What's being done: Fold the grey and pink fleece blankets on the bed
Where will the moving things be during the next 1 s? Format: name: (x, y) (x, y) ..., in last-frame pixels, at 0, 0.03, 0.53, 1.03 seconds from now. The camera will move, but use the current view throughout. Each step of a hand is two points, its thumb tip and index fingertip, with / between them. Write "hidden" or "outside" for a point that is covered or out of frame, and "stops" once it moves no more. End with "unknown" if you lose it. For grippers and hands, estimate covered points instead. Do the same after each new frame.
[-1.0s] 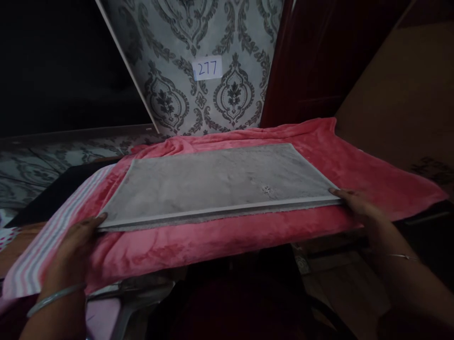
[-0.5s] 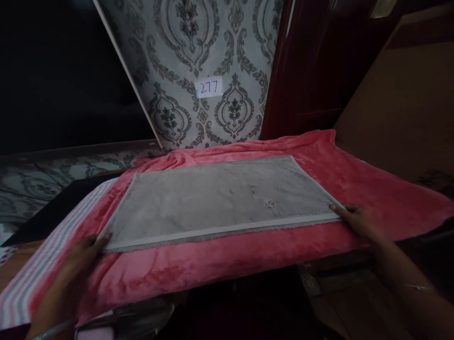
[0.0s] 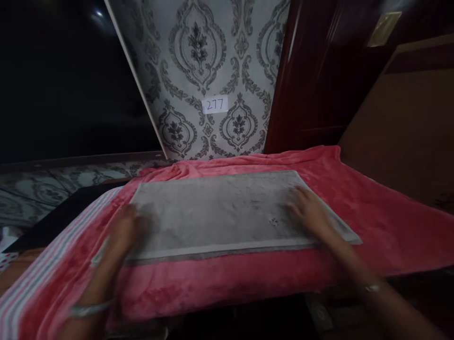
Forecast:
right hand: (290, 204)/(289, 192) (276, 203)/(274, 190) (230, 193)/(230, 182) (232, 196)/(232, 186)

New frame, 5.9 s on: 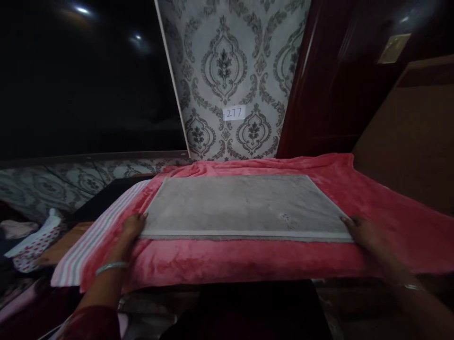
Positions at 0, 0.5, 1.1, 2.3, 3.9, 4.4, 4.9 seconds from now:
grey fleece blanket: (240, 204) (246, 206) (247, 203) (251, 203) (231, 199) (232, 197) (261, 202)
left hand: (145, 211)/(145, 218) (168, 236)/(170, 222) (165, 233)/(176, 226) (219, 220)/(215, 204) (145, 221)/(142, 228) (156, 200)/(152, 205) (237, 219)/(241, 215)
right hand: (341, 214)/(342, 224) (332, 238)/(323, 229) (326, 236)/(314, 228) (245, 229)/(239, 215) (191, 197)/(193, 188) (194, 184)/(195, 182) (236, 184)/(228, 188)

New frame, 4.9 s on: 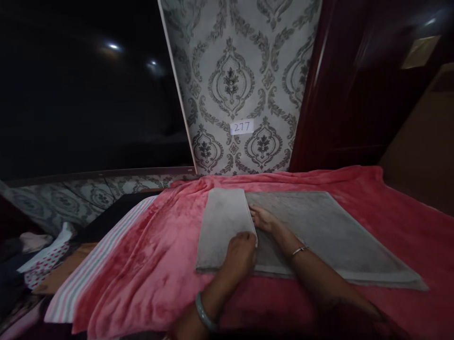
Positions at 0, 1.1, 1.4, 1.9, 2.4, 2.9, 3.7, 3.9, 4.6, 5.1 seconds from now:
grey fleece blanket: (278, 229) (283, 230) (286, 229) (283, 225) (283, 225) (283, 225) (283, 225) (280, 224) (277, 229) (252, 223)
left hand: (250, 248)/(255, 244) (257, 258)/(267, 249) (261, 262)/(272, 254) (234, 227)/(238, 218) (230, 237)/(228, 220) (235, 201)/(231, 193) (240, 199)/(235, 191) (257, 208)/(253, 198) (263, 207)/(266, 204) (241, 200)/(238, 194)
right hand: (248, 204)/(239, 208) (257, 207)/(257, 211) (255, 206)/(257, 208) (241, 209)/(243, 195) (243, 211)/(246, 201) (239, 203)/(242, 195) (327, 211)/(331, 204) (361, 220)/(364, 219) (324, 201)/(313, 198) (245, 245)/(238, 229)

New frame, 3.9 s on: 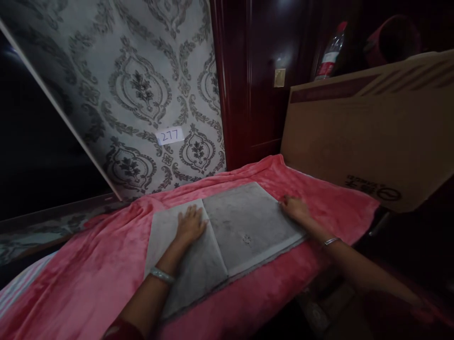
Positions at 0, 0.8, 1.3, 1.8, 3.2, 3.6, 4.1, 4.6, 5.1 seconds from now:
grey fleece blanket: (221, 234) (211, 248) (196, 244) (189, 249) stops
left hand: (202, 222)/(199, 212) (207, 219)/(210, 215) (183, 220)/(181, 214) (171, 223)/(170, 208) (166, 238)/(163, 219) (159, 248)/(158, 227) (158, 247)/(163, 236) (179, 222)/(179, 212) (176, 224)/(173, 212)
right hand: (278, 202)/(280, 200) (250, 198)/(244, 197) (194, 273)/(185, 256) (176, 285)/(162, 263) (167, 296)/(162, 276) (173, 306)/(161, 286) (167, 327)/(145, 307) (163, 325)/(144, 305) (174, 308)/(159, 309)

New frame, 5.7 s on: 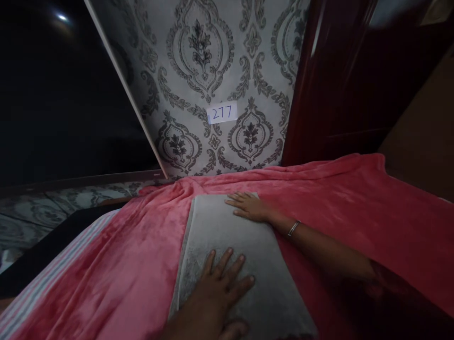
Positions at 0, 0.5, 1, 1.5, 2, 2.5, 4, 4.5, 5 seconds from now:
grey fleece blanket: (233, 253) (233, 253) (233, 253) (233, 253) (233, 253) (233, 253) (236, 267) (228, 271) (273, 227)
left hand: (245, 332)/(255, 280) (248, 338)/(256, 280) (223, 319)/(223, 268) (223, 317)/(224, 266) (221, 299)/(222, 262) (177, 279)/(197, 263) (192, 228)/(198, 220) (199, 233)/(193, 214) unknown
right hand: (232, 214)/(225, 202) (236, 199)/(233, 189) (199, 233)/(189, 222) (201, 201)/(197, 191) (278, 251)/(266, 229) (283, 265)/(263, 249) (275, 221)/(260, 221) (275, 243)/(268, 211) (275, 252)/(280, 207)

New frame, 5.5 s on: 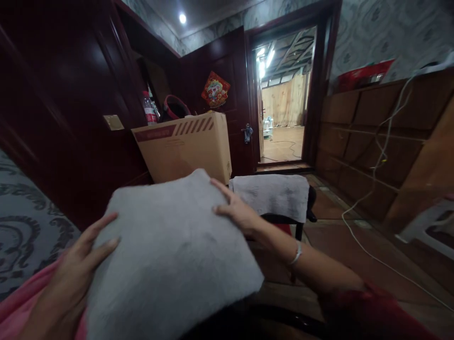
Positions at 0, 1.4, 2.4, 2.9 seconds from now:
grey fleece blanket: (170, 253) (269, 191) (269, 195) (272, 197)
left hand: (122, 230)/(116, 216) (245, 165)/(243, 162) (232, 197)/(227, 181) outside
right hand: (212, 213)/(209, 181) (279, 165)/(277, 161) (268, 181)/(267, 171) (272, 183)/(267, 170)

